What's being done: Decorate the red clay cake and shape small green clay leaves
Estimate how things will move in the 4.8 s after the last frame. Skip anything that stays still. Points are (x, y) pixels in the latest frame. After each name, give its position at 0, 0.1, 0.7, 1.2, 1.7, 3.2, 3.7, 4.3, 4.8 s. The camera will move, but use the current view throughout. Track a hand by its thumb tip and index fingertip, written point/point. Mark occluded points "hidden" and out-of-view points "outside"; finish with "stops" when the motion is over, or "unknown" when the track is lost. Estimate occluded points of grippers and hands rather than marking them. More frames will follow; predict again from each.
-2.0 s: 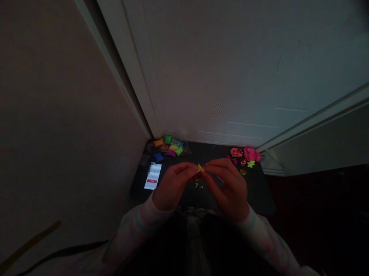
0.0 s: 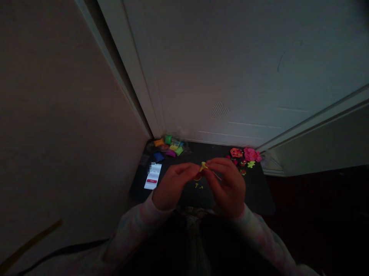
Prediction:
right hand: (206, 173)/(205, 167) (206, 173)/(204, 168) (205, 174)/(203, 169) (203, 176)/(202, 170) (205, 174)/(203, 170) (206, 171)/(204, 167) (204, 179)/(203, 169) (204, 174)/(202, 171) (206, 181)/(204, 170)

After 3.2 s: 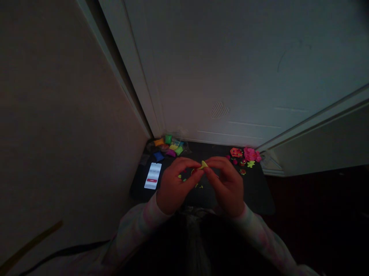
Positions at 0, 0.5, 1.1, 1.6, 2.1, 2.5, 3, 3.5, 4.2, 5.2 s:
yellow-green clay piece: (204, 165) (201, 168) (202, 166) (200, 171) (201, 173) (202, 179) (203, 184) (204, 178) (199, 165) (198, 165)
left hand: (202, 172)/(202, 168) (199, 169)/(200, 168) (200, 169)/(202, 170) (197, 169)/(200, 172) (198, 170)/(200, 173) (199, 179)/(201, 174) (202, 185)/(199, 183) (203, 185)/(201, 179) (199, 170)/(199, 167) (194, 167)/(194, 165)
right hand: (206, 171)/(204, 167) (204, 179)/(203, 169) (204, 173)/(202, 170) (206, 180)/(204, 169) (204, 179)/(202, 174) (206, 183)/(204, 180) (205, 187)/(204, 187) (205, 180)/(205, 180) (203, 166)/(200, 167) (200, 170)/(199, 166)

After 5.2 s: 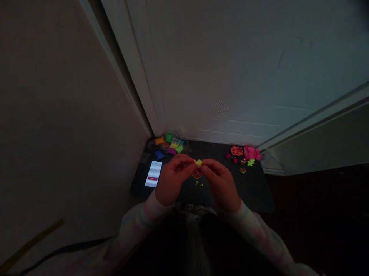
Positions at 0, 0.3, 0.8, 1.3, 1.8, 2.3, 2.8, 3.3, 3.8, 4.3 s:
right hand: (201, 168)/(200, 165) (199, 168)/(199, 169) (197, 168)/(198, 169) (196, 171)/(196, 169) (195, 171)/(197, 167) (197, 170)/(197, 167) (197, 170)/(196, 172) (200, 168)/(198, 167) stops

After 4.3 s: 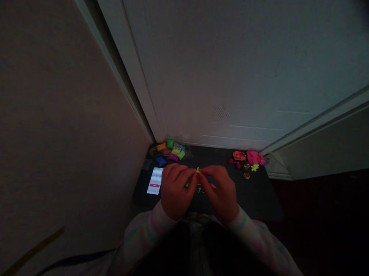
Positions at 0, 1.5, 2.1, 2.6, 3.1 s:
yellow-green clay piece: (198, 171) (198, 178) (204, 177) (208, 185) (208, 184)
left hand: (195, 174)/(196, 172) (199, 178)/(199, 182) (200, 176)/(200, 181) (183, 179)/(182, 180) (189, 174)/(188, 171)
right hand: (200, 176)/(199, 174) (202, 181)/(199, 172) (205, 181)/(204, 178) (210, 185)/(210, 181) (208, 184)/(209, 180)

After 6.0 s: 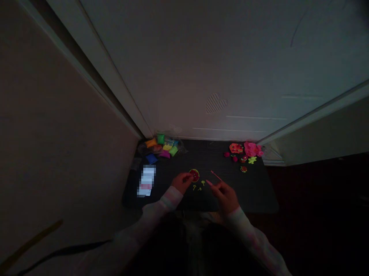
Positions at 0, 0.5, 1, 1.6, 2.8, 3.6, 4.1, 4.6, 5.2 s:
small red clay bit: (191, 178) (196, 193) (195, 210) (202, 198) (208, 195) (200, 191) (203, 191) (207, 193) (211, 192)
left hand: (193, 177)/(193, 176) (199, 193)/(201, 199) unknown
right hand: (211, 185)/(212, 193) (200, 199)/(192, 190) (197, 215)/(192, 211) (204, 196)/(201, 201) (207, 194)/(207, 197) (201, 194)/(197, 192) (204, 192)/(202, 193) (208, 194)/(205, 192) (211, 194)/(211, 194)

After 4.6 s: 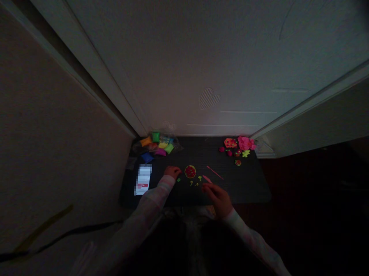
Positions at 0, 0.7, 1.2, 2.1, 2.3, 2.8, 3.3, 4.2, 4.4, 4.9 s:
small red clay bit: (204, 187) (208, 186) (214, 184) (221, 184) (222, 181) (208, 176) (169, 181) hidden hidden hidden
right hand: (205, 188)/(202, 187) (207, 188)/(207, 188) (215, 184)/(214, 184) (221, 183)/(223, 186) (223, 181)/(222, 181) (206, 176)/(206, 176) (179, 203)/(170, 180) (171, 227)/(165, 192) (174, 222)/(167, 189) (172, 223)/(166, 192)

